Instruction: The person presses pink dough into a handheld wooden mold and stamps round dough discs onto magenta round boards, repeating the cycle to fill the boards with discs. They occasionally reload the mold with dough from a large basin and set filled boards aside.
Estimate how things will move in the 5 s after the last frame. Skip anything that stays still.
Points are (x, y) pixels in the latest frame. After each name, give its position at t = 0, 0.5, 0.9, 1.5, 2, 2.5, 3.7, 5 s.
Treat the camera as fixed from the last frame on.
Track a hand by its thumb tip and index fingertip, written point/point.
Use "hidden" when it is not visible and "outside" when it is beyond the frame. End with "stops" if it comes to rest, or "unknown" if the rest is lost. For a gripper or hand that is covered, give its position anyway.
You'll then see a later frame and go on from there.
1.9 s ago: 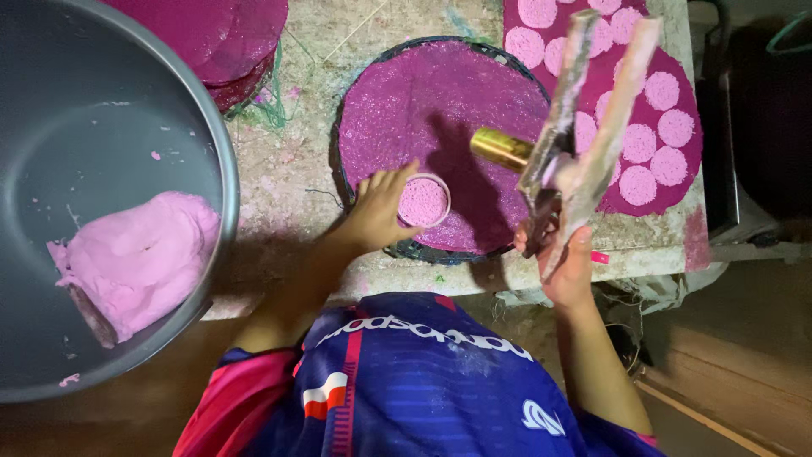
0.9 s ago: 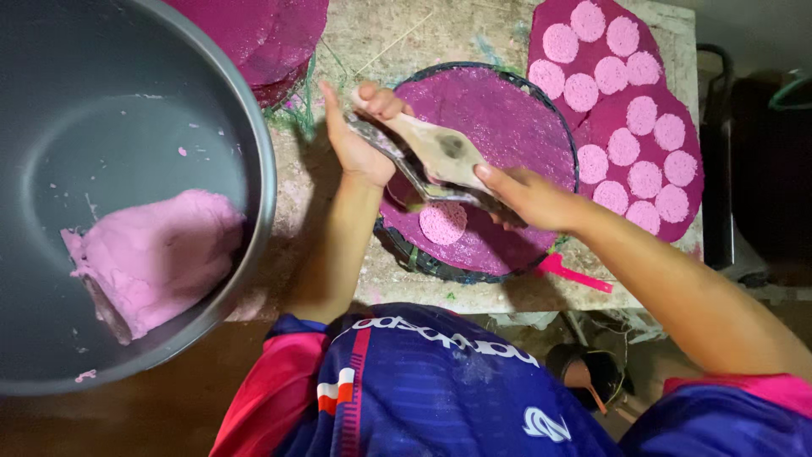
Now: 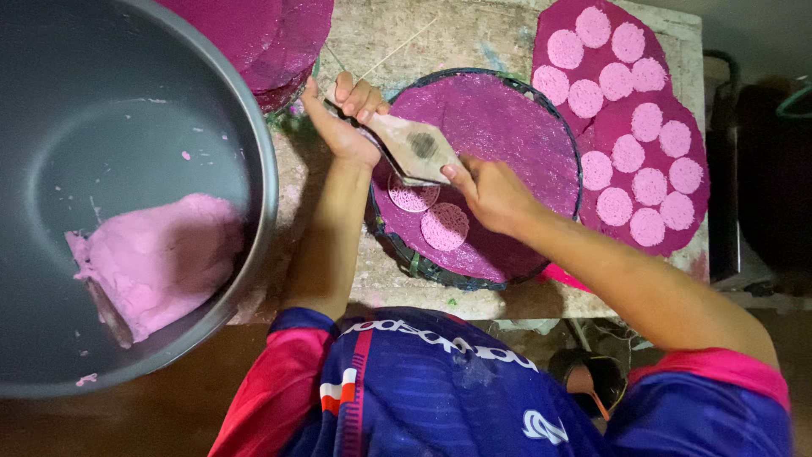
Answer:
wooden dough press with brass nozzle: (414, 150) (421, 146) (438, 140) (507, 136) (570, 189) (458, 270) outside outside
white ring mold: (414, 188) (414, 188) (414, 188) (415, 186) (411, 183) (428, 120) stops
left hand: (302, 70)/(337, 97) (318, 69)/(350, 92) (344, 70)/(392, 77) (391, 198)/(406, 164) (410, 213)/(403, 137) (466, 279)/(497, 254) (56, 307)/(75, 290) outside
right hand: (446, 169)/(452, 172) (457, 158)/(463, 166) (477, 158)/(486, 177) (537, 178)/(509, 179) (580, 240)/(548, 236) (511, 321)/(532, 294) (32, 208)/outside (172, 294)/(171, 286)

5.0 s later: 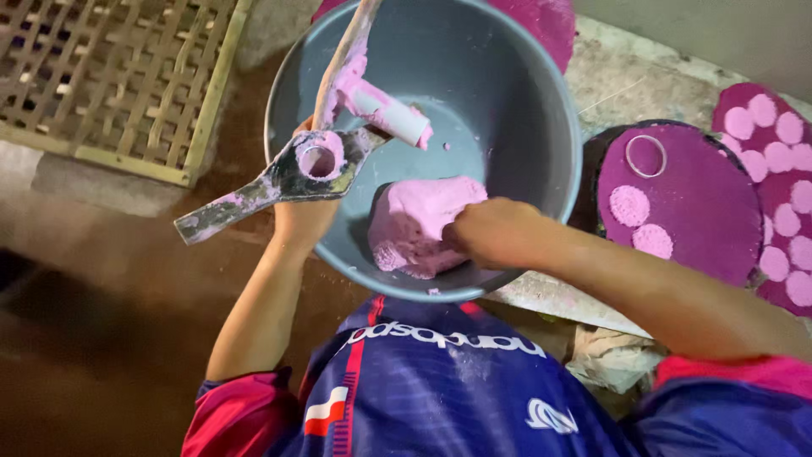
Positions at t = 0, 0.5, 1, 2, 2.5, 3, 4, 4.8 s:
wooden dough press with brass nozzle: (332, 137) (407, 157) (388, 130) (410, 154) (396, 156) (396, 150) (357, 109) (357, 105)
dough-covered metal knife: hidden hidden (427, 126) (481, 175) (506, 199) (467, 184) (408, 163) (459, 119)
left hand: (355, 159)/(327, 118) (421, 189)/(419, 143) (395, 150)/(383, 106) (413, 182)/(408, 122) (409, 195)/(404, 144) (411, 193)/(397, 108) (367, 139)/(355, 107) (359, 174)/(366, 129)
right hand: (470, 246)/(455, 241) (498, 198)/(491, 186) (472, 194)/(469, 153) (472, 195)/(467, 186) (457, 209)/(464, 199) (465, 205)/(469, 189) (437, 205)/(432, 180) (473, 147)/(464, 121)

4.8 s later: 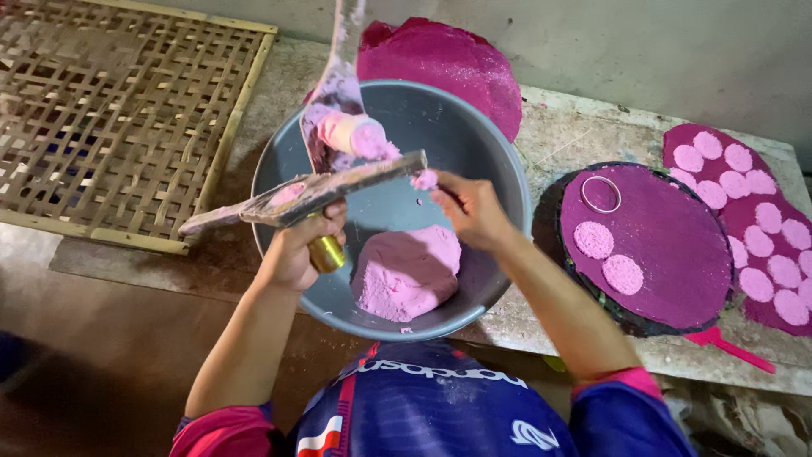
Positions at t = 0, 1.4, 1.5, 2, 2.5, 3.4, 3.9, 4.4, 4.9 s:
wooden dough press with brass nozzle: (324, 171) (414, 269) (428, 264) outside outside (799, 285) (800, 304) (674, 286) (636, 240)
white ring mold: (601, 194) (601, 194) (601, 194) (601, 194) (607, 189) (581, 241) (595, 263) stops
dough-covered metal knife: (412, 175) hidden hidden (405, 284) stops
left hand: (329, 228)/(333, 190) (403, 287)/(408, 243) (424, 273)/(428, 228) (587, 229)/(610, 204) (585, 222)/(597, 199) (569, 268)/(568, 208) (584, 290)/(591, 233) (608, 193)/(651, 181) (563, 169)/(576, 178)
right hand: (431, 198)/(421, 177) (487, 297)/(460, 210) (507, 324)/(450, 282) (762, 323)/(756, 275) (796, 337)/(781, 296) (761, 332)/(751, 293) (762, 350)/(748, 309) (731, 305)/(659, 319) (680, 259)/(670, 302)

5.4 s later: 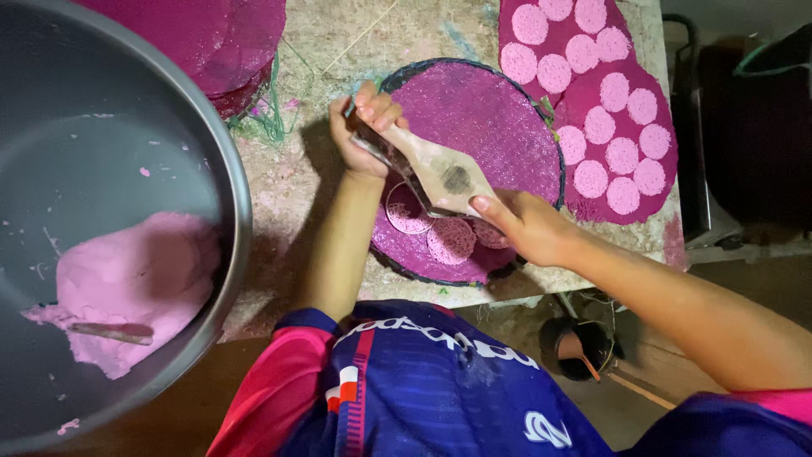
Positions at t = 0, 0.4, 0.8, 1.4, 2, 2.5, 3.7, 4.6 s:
wooden dough press with brass nozzle: (438, 180) (415, 188) (426, 176) (508, 198) (548, 224) (548, 218) (416, 136) (414, 113)
white ring mold: (411, 208) (411, 208) (411, 208) (411, 208) (411, 206) (407, 181) (403, 157) (403, 157)
left hand: (343, 87)/(359, 100) (315, 93)/(339, 106) (323, 79)/(346, 93) (402, 212)/(419, 179) (405, 239)/(428, 208) (410, 213)/(395, 135) (304, 58)/(336, 84) (308, 31)/(337, 56)
right hand: (478, 199)/(488, 219) (459, 206)/(464, 239) (466, 195)/(470, 222) (554, 264)/(508, 224) (578, 295)/(533, 244) (574, 286)/(529, 235) (453, 144)/(467, 164) (454, 125)/(466, 145)

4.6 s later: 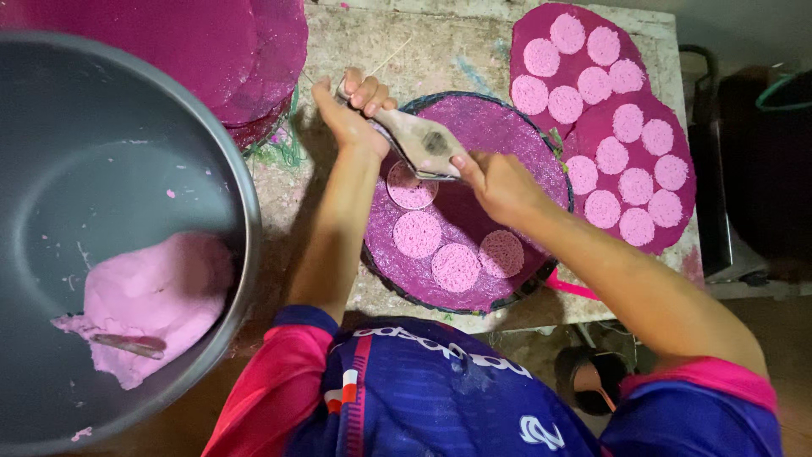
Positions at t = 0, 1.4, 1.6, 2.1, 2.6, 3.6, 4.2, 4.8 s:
wooden dough press with brass nozzle: (421, 145) (552, 179) (594, 203) (490, 360) (370, 443) outside outside outside
white ring mold: (412, 185) (409, 181) (425, 156) (452, 146) stops
dough-covered metal knife: (119, 341) (119, 341) (119, 341) (119, 341) (119, 341) (125, 301) (164, 314) (105, 313)
left hand: (324, 69)/(350, 92) (428, 203)/(391, 136) (440, 180)/(412, 102) (493, 410)/(526, 362) (313, 418)/(327, 386) outside outside outside
right hand: (459, 157)/(473, 175) (575, 233)/(538, 222) (608, 259)/(567, 245) (549, 381)/(566, 323) outside/(451, 429) (170, 295)/(179, 279) (190, 324)/(199, 308) (169, 315)/(174, 294)

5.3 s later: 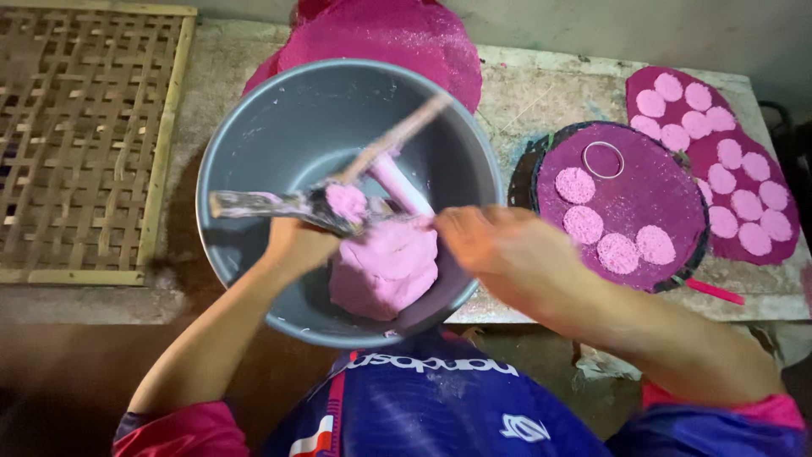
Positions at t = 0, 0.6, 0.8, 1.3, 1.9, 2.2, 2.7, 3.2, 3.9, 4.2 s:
wooden dough press with brass nozzle: (343, 190) (352, 146) (359, 146) (372, 190) (361, 202) (376, 201) (348, 167) (333, 138) (269, 102) (431, 190)
dough-covered metal knife: (419, 222) (419, 173) (400, 203) (431, 223) (431, 228) (421, 235) (431, 215) (401, 187) (381, 219) (424, 265)
left hand: (361, 216)/(355, 194) (374, 180)/(330, 113) (370, 182)/(325, 101) (382, 226)/(357, 141) (379, 232)/(373, 194) (388, 235)/(387, 188) (362, 189)/(350, 154) (359, 168)/(307, 94) (308, 128)/(270, 84) (394, 236)/(408, 235)
right hand: (474, 249)/(456, 228) (443, 222)/(434, 197) (424, 235)/(418, 210) (468, 229)/(453, 221) (494, 262)/(483, 238) (455, 262)/(450, 243) (468, 248)/(462, 225) (419, 233)/(411, 211) (415, 263)/(400, 223) (516, 174)/(492, 122)

